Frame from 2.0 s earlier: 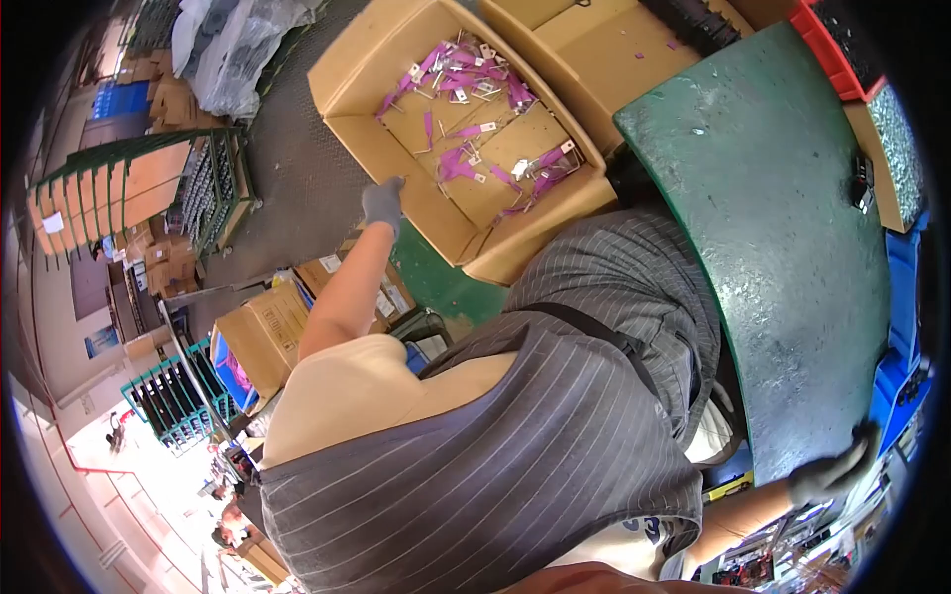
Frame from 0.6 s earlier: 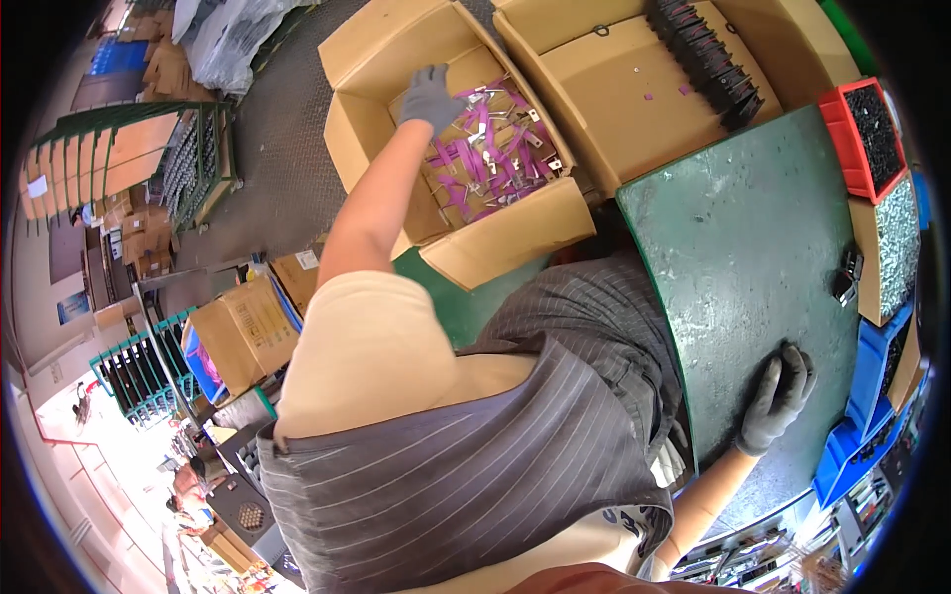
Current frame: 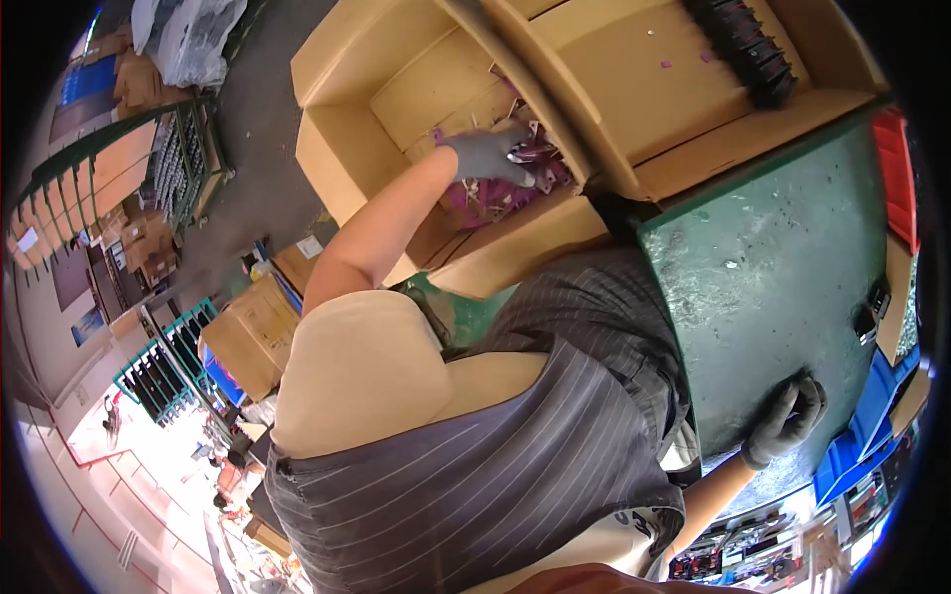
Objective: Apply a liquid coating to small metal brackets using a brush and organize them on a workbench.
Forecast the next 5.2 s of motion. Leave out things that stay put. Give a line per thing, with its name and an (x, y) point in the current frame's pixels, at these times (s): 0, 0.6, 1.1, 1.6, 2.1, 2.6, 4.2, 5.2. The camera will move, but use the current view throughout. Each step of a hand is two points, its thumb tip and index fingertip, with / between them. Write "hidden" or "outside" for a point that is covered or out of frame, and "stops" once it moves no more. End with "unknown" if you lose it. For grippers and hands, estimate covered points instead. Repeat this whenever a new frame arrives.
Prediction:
bunch of pink metal brackets: hidden hidden (507, 146) (509, 145) (496, 129) (415, 114) (831, 368) (831, 368)
left hand: (527, 178)/(526, 127) (502, 158)/(457, 152) (534, 156)/(479, 137) (532, 151)/(508, 147) (512, 147)/(486, 128) (429, 105)/(442, 98) (785, 291)/(820, 257) (815, 359)/(817, 342)
right hand: (799, 385)/(807, 376) (803, 381)/(812, 372) (801, 377)/(811, 367) (799, 371)/(808, 360) (793, 376)/(804, 368) (868, 402)/(876, 387) unknown

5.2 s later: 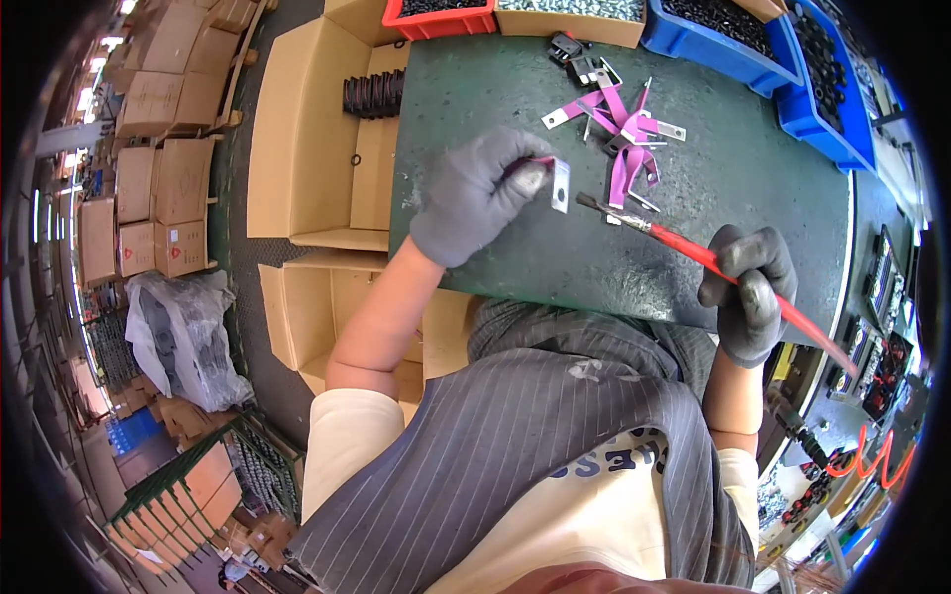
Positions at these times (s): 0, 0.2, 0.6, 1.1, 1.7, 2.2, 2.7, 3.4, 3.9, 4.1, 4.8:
red-handled brush: (716, 264) (729, 303) (754, 318) (763, 272) (819, 160) hidden hidden (789, 271) (805, 278) (797, 266) (803, 278)
bunch of pink metal brackets: (624, 134) (624, 134) (624, 134) (624, 134) (531, 57) (511, 118) (516, 110) (570, 181) (546, 110) (611, 113) (581, 203)
left hand: (548, 169)/(548, 160) (573, 187)/(573, 175) (593, 203)/(596, 193) (581, 100)/(612, 89) (563, 72)/(567, 55) (518, 117)/(530, 108) (525, 114)/(538, 107) (590, 179)/(586, 154) (566, 122)/(563, 95) (598, 109)/(613, 83) (596, 220)/(601, 204)
right hand: (759, 282)/(733, 263) (766, 331)/(738, 301) (787, 339)/(766, 322) (794, 287)/(774, 269) (844, 182)/(814, 138) unknown

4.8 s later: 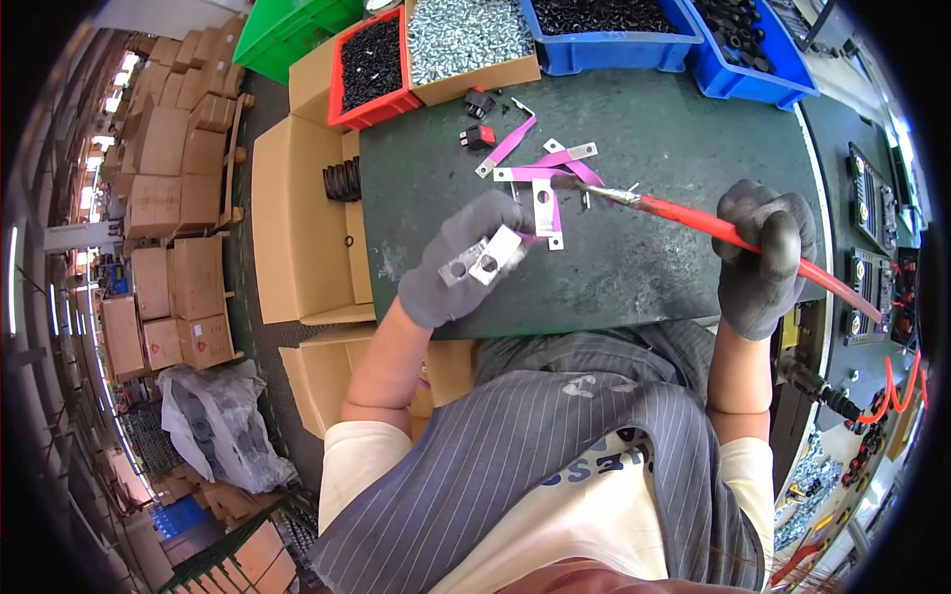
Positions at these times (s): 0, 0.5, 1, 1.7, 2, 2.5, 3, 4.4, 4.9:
red-handled brush: (731, 235) (730, 257) (738, 214) (703, 231) (706, 243) (727, 215) (724, 232) (713, 263) (719, 240)
bunch of pink metal brackets: (505, 241) (506, 248) (513, 135) (473, 261) (478, 266) (551, 187) (513, 210) (497, 222) (481, 221)
left hand: (523, 251)/(525, 236) (521, 251)/(523, 233) (504, 143)/(501, 124) (513, 271)/(505, 226) (522, 283)/(514, 233) (562, 197)/(538, 180) (502, 210)/(497, 189) (528, 222)/(508, 199) (518, 232)/(495, 202)
right hand: (781, 221)/(763, 237) (751, 257)/(743, 255) (763, 199)/(741, 196) (729, 236)/(723, 222) (733, 249)/(732, 236) (762, 202)/(723, 185) (740, 225)/(720, 209) (744, 291)/(732, 282) (741, 273)/(722, 250)

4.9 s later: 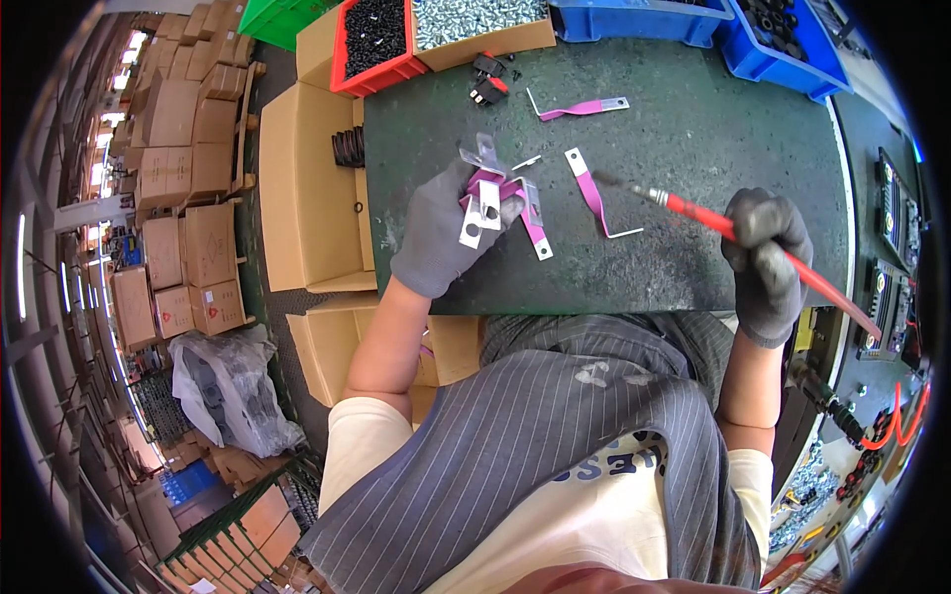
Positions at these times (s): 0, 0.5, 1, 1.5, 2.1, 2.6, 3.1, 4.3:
red-handled brush: (743, 235) (707, 200) (678, 222) (675, 275) (727, 299) (761, 249) (764, 243) (782, 260)
bunch of pink metal brackets: (487, 193) (516, 200) (500, 224) (507, 239) (512, 256) (548, 208) (547, 193) (554, 209)
pink bent metal bracket: (591, 193) (591, 193) (591, 193) (591, 193) (591, 193) (591, 193) (594, 182) (608, 203)
left hand: (527, 207)/(504, 173) (520, 197)/(498, 182) (510, 246)/(531, 203) (528, 265)/(549, 224) (541, 270)/(543, 239) (573, 226)/(581, 193) (581, 215)/(589, 203) (567, 204)/(575, 193)
right hand: (763, 275)/(745, 246) (751, 195)/(720, 185) (742, 248)/(719, 215) (735, 297)/(723, 273) (758, 322)/(760, 306) (781, 272)/(774, 260) (796, 276)/(787, 253) (795, 282)/(789, 265)

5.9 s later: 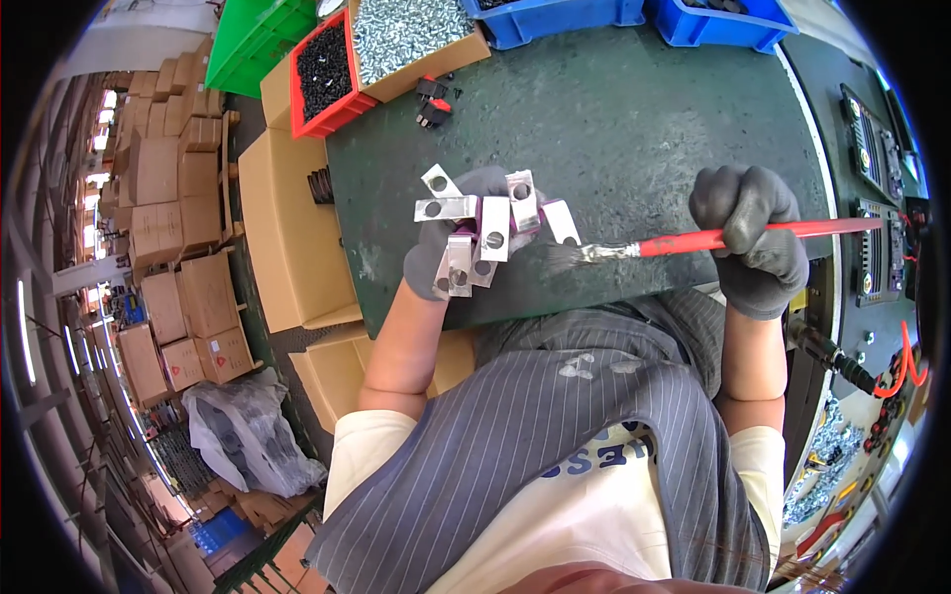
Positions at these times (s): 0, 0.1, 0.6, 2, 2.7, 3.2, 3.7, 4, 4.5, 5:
red-handled brush: (716, 239) (726, 257) (730, 266) (754, 217) (757, 213) (761, 214) (776, 185) (795, 180) (808, 167) (813, 164)
bunch of pink metal brackets: (487, 226) (489, 236) (490, 238) (573, 131) outside outside stops
pink bent metal bracket: (556, 217) (559, 232) (562, 235) hidden hidden hidden hidden hidden hidden hidden
left hand: (472, 188)/(521, 187) (465, 192)/(523, 191) (500, 226)/(527, 205) (569, 129)/(569, 118) outside outside (330, 363)/(317, 370) (430, 376)/(420, 391) (427, 316)/(420, 351) (424, 335)/(402, 334)
right hand: (758, 252)/(754, 245) (765, 272)/(761, 264) (759, 300)/(754, 276) (775, 240)/(768, 228) (762, 217)/(755, 204) (769, 214)/(758, 201) (798, 189)/(775, 168) (808, 180)/(788, 162) (818, 163)/(803, 151) (824, 161)/(803, 143)

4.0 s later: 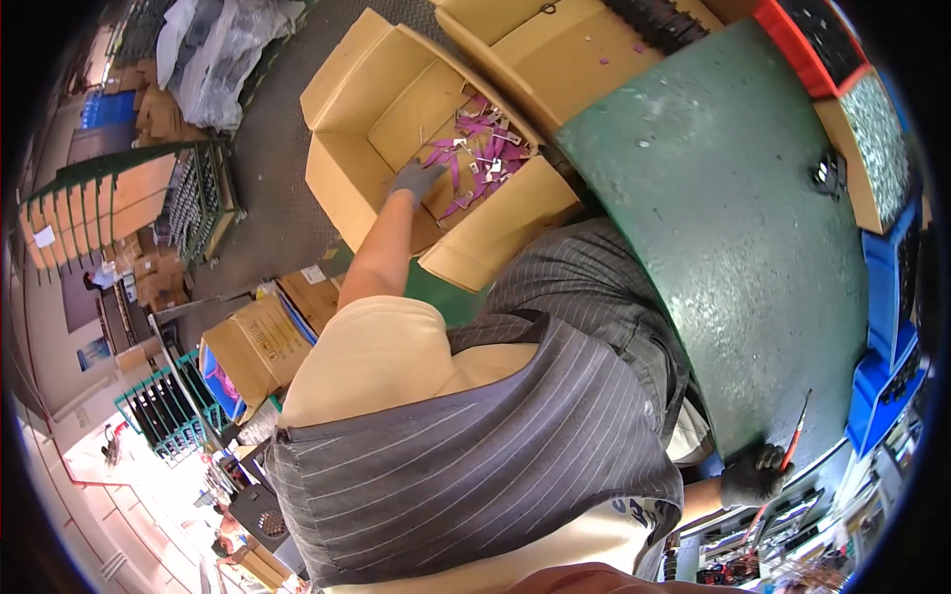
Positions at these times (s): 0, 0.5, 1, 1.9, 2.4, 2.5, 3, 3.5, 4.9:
bunch of pink metal brackets: hidden hidden hidden (510, 162) (517, 176) (517, 172) (508, 173) (431, 117) (807, 248)
left hand: (449, 163)/(417, 158) (523, 131)/(468, 137) (501, 138)/(480, 110) (528, 178)/(483, 157) (527, 194)/(500, 164) (528, 189)/(502, 164) (521, 189)/(503, 180) (435, 134)/(433, 128) (795, 168)/(808, 173)

